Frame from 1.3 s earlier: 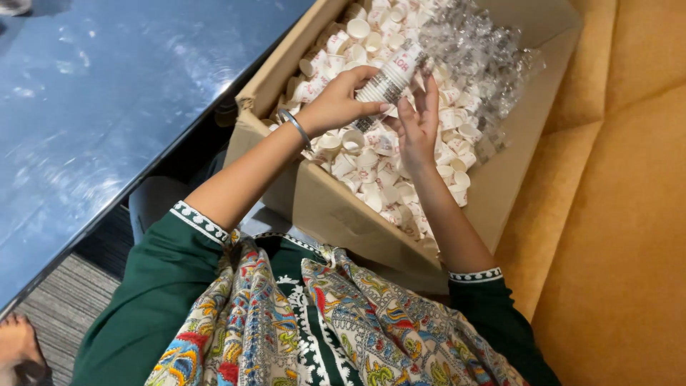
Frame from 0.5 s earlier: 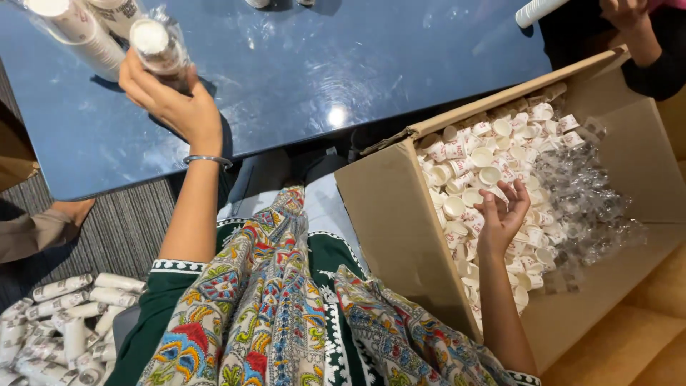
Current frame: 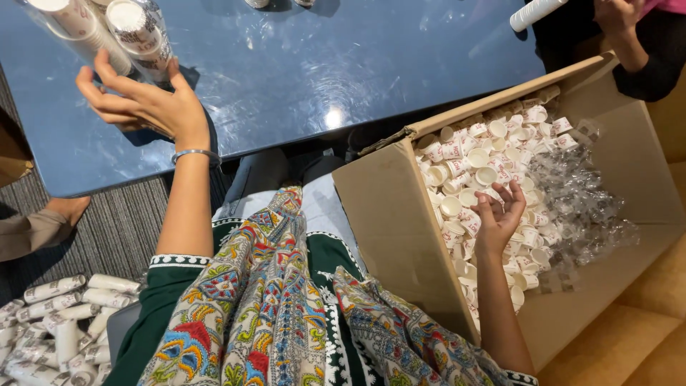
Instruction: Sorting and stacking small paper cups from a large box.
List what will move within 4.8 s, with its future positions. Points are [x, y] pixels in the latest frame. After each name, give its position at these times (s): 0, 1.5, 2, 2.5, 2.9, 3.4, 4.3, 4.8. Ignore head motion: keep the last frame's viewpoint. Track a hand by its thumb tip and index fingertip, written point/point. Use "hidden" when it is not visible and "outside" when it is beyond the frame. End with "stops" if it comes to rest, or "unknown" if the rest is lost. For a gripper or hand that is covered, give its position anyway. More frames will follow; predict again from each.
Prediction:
short stack of white paper cups: hidden hidden hidden hidden [457, 173] [459, 188] [469, 176] [471, 172]
left hand: [173, 59]/[103, 57] [436, 183]/[443, 171] [428, 180]/[431, 179] [442, 184]/[445, 180] [471, 166]/[451, 154] [462, 193]/[445, 176] [489, 134]/[481, 151] [482, 145]/[477, 162]
right hand: [483, 197]/[512, 183] [471, 199]/[477, 186] [468, 181]/[470, 181] [473, 195]/[475, 190] [467, 190]/[466, 182] [448, 209]/[461, 194] [476, 185]/[480, 163] [472, 177]/[487, 161]

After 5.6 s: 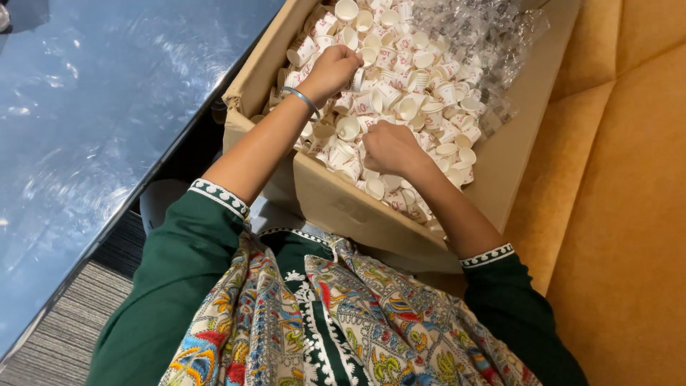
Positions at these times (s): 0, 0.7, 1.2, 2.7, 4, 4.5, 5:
short stack of white paper cups: [354, 78] [353, 90] [355, 92] [361, 104] [372, 98] [371, 97] [353, 72]
left hand: [360, 55]/[359, 65] [363, 66]/[361, 79] [367, 70]/[360, 84] [369, 79]/[359, 92] [373, 105]/[366, 84] [378, 95]/[376, 77] [369, 70]/[358, 69]
right hand: [373, 155]/[378, 149] [368, 151]/[373, 147] [371, 150]/[368, 147] [365, 104]/[378, 92] [370, 120]/[383, 87] [386, 109]/[409, 46] [359, 153]/[358, 138]

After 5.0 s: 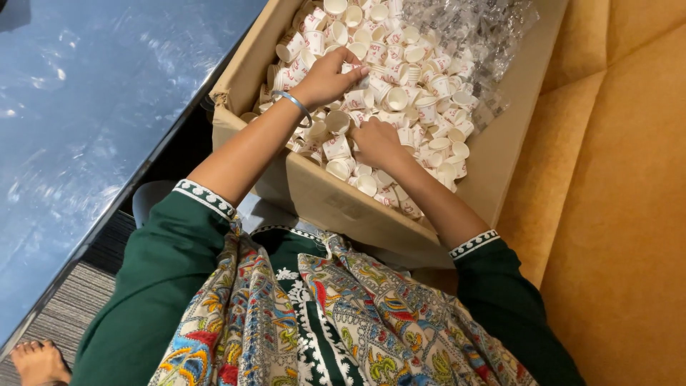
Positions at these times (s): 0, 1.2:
short stack of white paper cups: [352, 72] [376, 91]
right hand: [358, 154]/[356, 138] [388, 106]/[388, 85]

